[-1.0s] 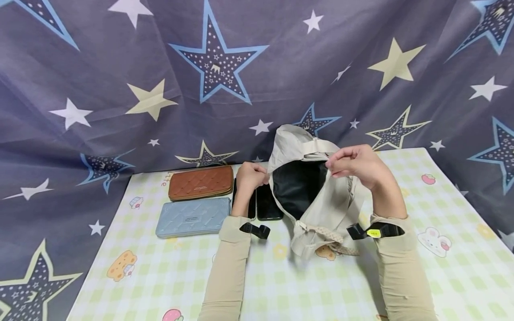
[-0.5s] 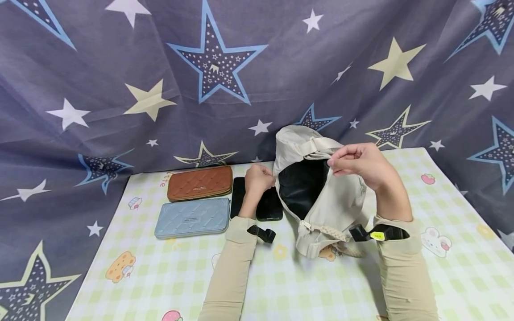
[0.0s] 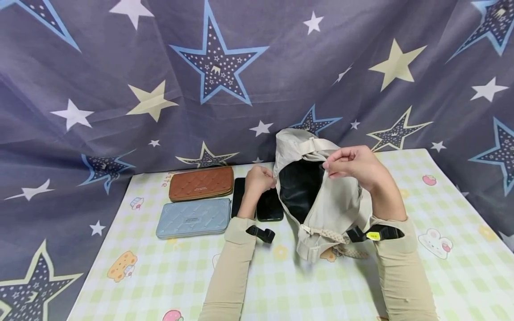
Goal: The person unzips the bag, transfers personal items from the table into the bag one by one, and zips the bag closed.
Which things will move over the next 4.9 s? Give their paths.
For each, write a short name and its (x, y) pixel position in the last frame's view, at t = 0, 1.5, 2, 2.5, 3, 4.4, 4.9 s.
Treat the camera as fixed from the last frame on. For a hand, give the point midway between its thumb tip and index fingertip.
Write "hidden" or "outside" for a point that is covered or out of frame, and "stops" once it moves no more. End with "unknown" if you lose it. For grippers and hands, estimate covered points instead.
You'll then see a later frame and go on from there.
left hand: (267, 181) (220, 162) (186, 168) (182, 170) (184, 175) (168, 177) (164, 179)
right hand: (319, 166) (316, 167) (315, 168) (314, 169) (313, 170) (309, 170) (308, 171)

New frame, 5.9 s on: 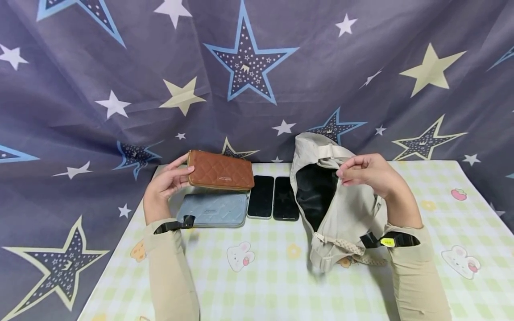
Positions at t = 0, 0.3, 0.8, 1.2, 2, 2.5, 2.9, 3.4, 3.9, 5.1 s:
brown leather wallet: (220, 170) (219, 168) (243, 164) (264, 169) (300, 183) (301, 190) (302, 185) (306, 180) (313, 186) (316, 179)
left hand: (187, 161) (185, 160) (205, 154) (226, 155) (267, 168) (272, 179) (269, 176) (278, 176) (294, 184) (297, 176)
right hand: (331, 173) (332, 173) (337, 168) (342, 165) (340, 166) (340, 166) (340, 166) (340, 166) (337, 169) (333, 170)

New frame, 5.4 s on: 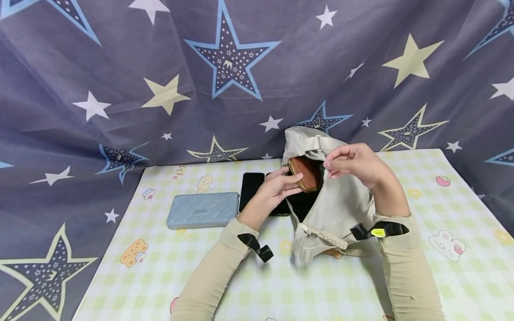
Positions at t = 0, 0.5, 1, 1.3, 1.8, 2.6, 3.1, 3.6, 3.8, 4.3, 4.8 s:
left hand: (292, 171) (292, 172) (297, 172) (292, 171) (293, 178) (292, 181) (294, 182) (292, 182) (292, 182) (292, 182) (284, 174)
right hand: (318, 165) (329, 161) (331, 164) (335, 160) (333, 160) (323, 167) stops

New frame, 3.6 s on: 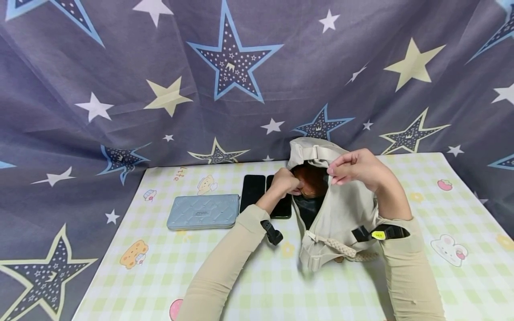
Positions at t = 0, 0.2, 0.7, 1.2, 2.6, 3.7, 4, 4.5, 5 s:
left hand: (293, 184) (293, 184) (293, 185) (285, 176) (175, 183) (175, 204) (174, 202) (174, 198) (174, 192)

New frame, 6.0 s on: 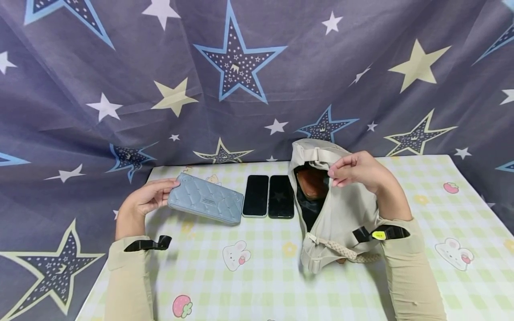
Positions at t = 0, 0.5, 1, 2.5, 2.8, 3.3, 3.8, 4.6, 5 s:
light blue quilted wallet: (206, 199) (205, 197) (206, 194) (229, 178) (243, 180) (260, 184) (276, 187) (286, 200) (288, 204)
left hand: (175, 184) (175, 183) (175, 180) (192, 164) (206, 164) (227, 165) (242, 170) (257, 185) (259, 191)

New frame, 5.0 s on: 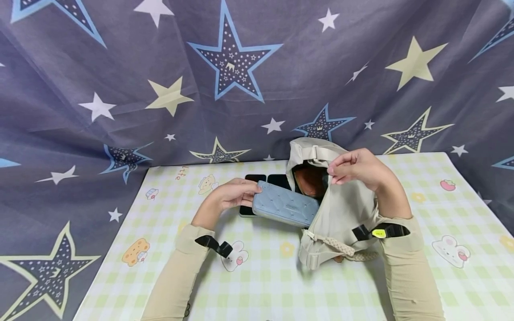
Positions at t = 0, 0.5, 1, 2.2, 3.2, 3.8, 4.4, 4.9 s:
light blue quilted wallet: (285, 203) (283, 198) (288, 200) (296, 204) (300, 206) (302, 205) (305, 206) (309, 207)
left hand: (256, 191) (251, 188) (257, 189) (267, 192) (276, 198) (280, 199) (288, 200) (295, 201)

